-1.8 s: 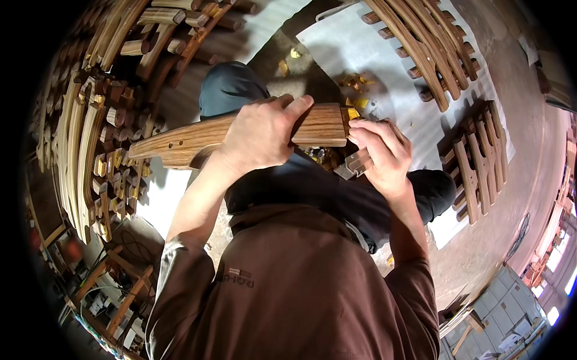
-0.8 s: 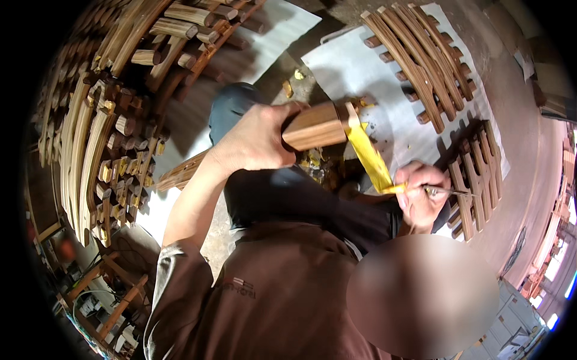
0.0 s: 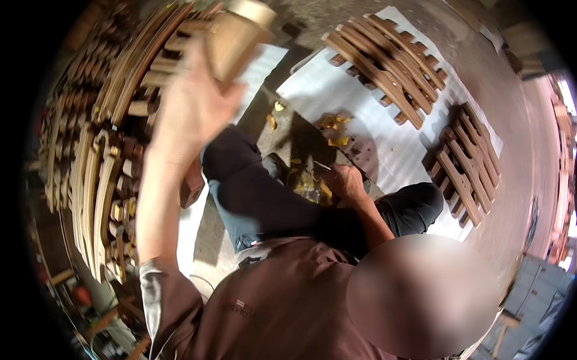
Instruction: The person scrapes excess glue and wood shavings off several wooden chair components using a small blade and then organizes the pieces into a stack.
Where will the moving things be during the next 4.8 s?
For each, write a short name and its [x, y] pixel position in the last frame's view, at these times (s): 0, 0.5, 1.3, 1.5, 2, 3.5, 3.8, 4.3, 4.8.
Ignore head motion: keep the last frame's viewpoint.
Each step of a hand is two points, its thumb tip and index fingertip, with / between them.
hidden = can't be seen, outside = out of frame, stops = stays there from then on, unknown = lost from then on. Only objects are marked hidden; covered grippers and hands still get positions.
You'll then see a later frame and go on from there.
shaped wooden chair part: [212, 90] [158, 64] [274, 71] [310, 65] [320, 58] [417, 34] [409, 39] [418, 43] [418, 43]
small metal blade tool: [326, 168] [347, 147] [370, 142] [388, 132] [381, 124] [442, 60] [436, 63] [432, 69] [381, 115]
right hand: [330, 176]/[332, 165] [323, 157]/[325, 135] [351, 140]/[343, 133] [373, 128]/[366, 128] [366, 124]/[367, 120] [440, 68]/[444, 65] [431, 69]/[435, 64] [421, 72]/[420, 76] [373, 122]/[369, 122]

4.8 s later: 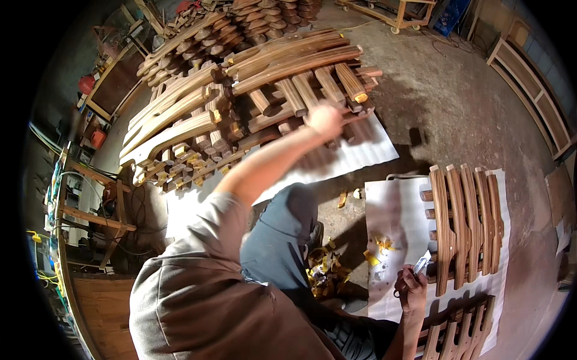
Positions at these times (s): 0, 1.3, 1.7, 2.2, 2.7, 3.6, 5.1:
shaped wooden chair part: [298, 70] [357, 196] [336, 223] [327, 237] [351, 243] [315, 213] [335, 231]
small metal blade tool: [417, 269] [387, 262] [358, 249] [331, 268] [427, 321] [393, 252] [363, 251]
left hand: [337, 121]/[341, 118] [308, 170]/[317, 156] [314, 202]/[327, 195] [313, 218]/[326, 214] [326, 222]/[344, 219] [243, 180]/[244, 161] [333, 236]/[352, 218]
right hand: [407, 271]/[404, 267] [374, 241]/[384, 232] [368, 251]/[357, 236] [347, 259]/[348, 256] [427, 300]/[428, 300] [378, 244]/[381, 240] [354, 254]/[364, 252]

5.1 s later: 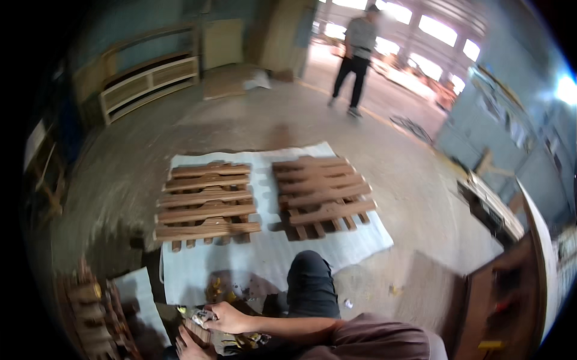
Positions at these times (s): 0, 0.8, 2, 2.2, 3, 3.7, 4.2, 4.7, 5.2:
shaped wooden chair part: [198, 338] hidden hidden [227, 304] [197, 346] [200, 327] [202, 306] [213, 281] [237, 265]
small metal blade tool: [204, 316] hidden [215, 291] [220, 271] [251, 276] [254, 267] [284, 255] [295, 231] [315, 227]
left hand: [202, 340]/[180, 326] [215, 314]/[190, 300] [221, 313]/[205, 301] [236, 324]/[222, 306] [240, 314]/[221, 287] outside [140, 336]/[128, 324] [160, 336]/[151, 315] [186, 302]/[179, 290]
right hand: [207, 324]/[206, 314] [216, 309]/[220, 308] [223, 299]/[223, 295] [226, 272]/[228, 271] [238, 285]/[238, 284] [242, 260]/[242, 268] [266, 276]/[258, 259] [281, 225]/[281, 224] [304, 221]/[306, 225]

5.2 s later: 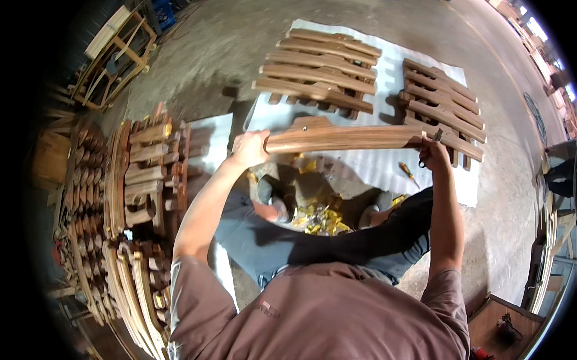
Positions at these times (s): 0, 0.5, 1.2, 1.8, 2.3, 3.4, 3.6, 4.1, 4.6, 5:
shaped wooden chair part: [343, 139] [377, 134] [370, 131] [362, 130] [360, 129] [358, 128] [373, 135] [359, 78] [367, 113] [389, 128]
small metal blade tool: [431, 147] [437, 143] [431, 143] [429, 141] [429, 140] [429, 138] [449, 144] [436, 137] [436, 139] [427, 138]
left hand: [269, 153]/[267, 139] [278, 158]/[278, 143] [280, 148]/[278, 134] [275, 155]/[273, 141] [275, 156]/[272, 144] [279, 158]/[279, 147] [295, 167]/[295, 154] [328, 132]/[319, 124] [304, 133]/[306, 122] [321, 139]/[325, 127]
right hand: [425, 135]/[425, 139] [428, 132]/[428, 135] [421, 133]/[420, 135] [417, 131]/[417, 132] [418, 131]/[420, 133] [428, 127]/[428, 129] [449, 131]/[443, 130] [441, 124]/[430, 122] [436, 127]/[427, 126] [423, 126]/[414, 127]

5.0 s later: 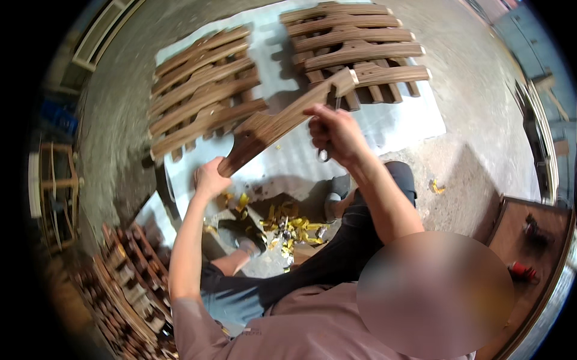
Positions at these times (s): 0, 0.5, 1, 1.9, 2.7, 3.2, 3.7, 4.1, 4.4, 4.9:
shaped wooden chair part: [287, 121] [350, 42] [386, 25] [399, 38] [404, 41] stops
shaped wooden chair part: [121, 301] [121, 301] [121, 301] [121, 301] [121, 301] [127, 299] [122, 290] [109, 277] [159, 255] [180, 242]
small metal blade tool: [331, 117] [397, 85] [414, 114] [434, 92] [359, 127] [280, 169] [254, 192] [149, 235] [162, 222] [185, 201]
left hand: [229, 176]/[227, 160] [344, 113]/[336, 102] [397, 94]/[390, 79] [211, 218]/[208, 212] [154, 298]/[149, 299] [143, 308]/[136, 313] [136, 298]/[137, 298] [135, 294]/[121, 271] [208, 269]/[185, 249] [222, 261]/[206, 241]
right hand: [316, 105]/[307, 112] [372, 83]/[375, 77] [398, 108]/[397, 96] [427, 80]/[423, 78] [352, 67]/[354, 74] [283, 165]/[270, 167] [240, 191]/[242, 191] [143, 248]/[129, 238] [158, 235]/[145, 221] [187, 210]/[190, 202]

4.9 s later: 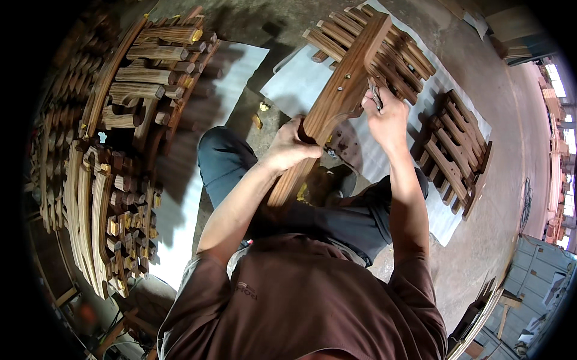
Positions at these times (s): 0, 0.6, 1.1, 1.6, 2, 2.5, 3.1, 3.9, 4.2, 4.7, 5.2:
shaped wooden chair part: [334, 101] [318, 89] [310, 121] [305, 133] [341, 150] [326, 137] [316, 134] [292, 137] [250, 147] [246, 144] [244, 148]
small metal blade tool: [376, 96] [353, 127] [333, 152] [331, 135] [330, 133] [329, 129] [323, 127] [344, 151] [353, 161] [343, 150] [363, 148]
left hand: [322, 151]/[317, 125] [296, 101]/[293, 96] [278, 100]/[279, 99] [247, 129]/[255, 123] [308, 152]/[301, 125] [301, 140]/[297, 121] [298, 129]/[295, 116] [304, 144]/[323, 116] [298, 156]/[313, 130] [302, 152]/[312, 132] [296, 145]/[305, 124]
right hand: [368, 100]/[375, 100] [341, 155]/[347, 155] [323, 159]/[333, 152] [320, 141]/[334, 137] [319, 142]/[331, 142] [318, 135]/[326, 135] [312, 132]/[320, 135] [350, 181]/[350, 170] [365, 164]/[374, 164] [358, 162]/[357, 154] [341, 153]/[349, 144]

